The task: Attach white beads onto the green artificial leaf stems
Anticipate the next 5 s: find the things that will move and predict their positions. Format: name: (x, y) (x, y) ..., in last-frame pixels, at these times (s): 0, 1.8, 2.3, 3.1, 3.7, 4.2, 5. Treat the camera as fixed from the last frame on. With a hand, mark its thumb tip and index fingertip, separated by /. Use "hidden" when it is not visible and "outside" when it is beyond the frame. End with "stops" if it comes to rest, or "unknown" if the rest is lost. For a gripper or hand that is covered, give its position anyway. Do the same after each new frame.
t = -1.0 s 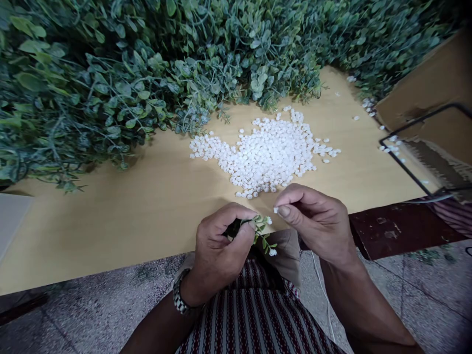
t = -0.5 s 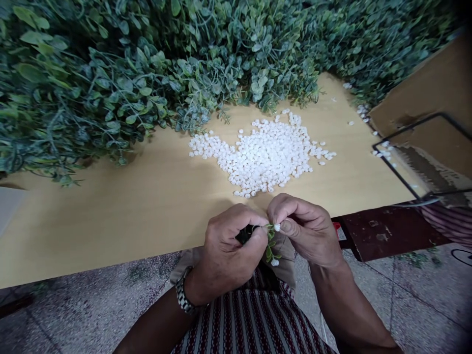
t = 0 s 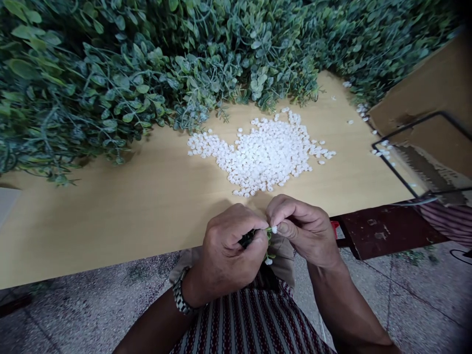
bunch of green artificial leaf stems: hidden (60, 106) (60, 106) (57, 91) (38, 121) (51, 122) (48, 119)
left hand: (262, 231)/(274, 240) (257, 289)/(261, 291) (199, 171)/(205, 146) (113, 160)/(118, 125) (119, 182)/(137, 181) (125, 202)/(145, 187) (182, 167)/(196, 156)
right hand: (275, 227)/(274, 232) (220, 158)/(214, 151) (203, 152)/(198, 151) (150, 86)/(146, 81) (92, 129)/(72, 97) (164, 155)/(128, 103) (201, 177)/(208, 182)

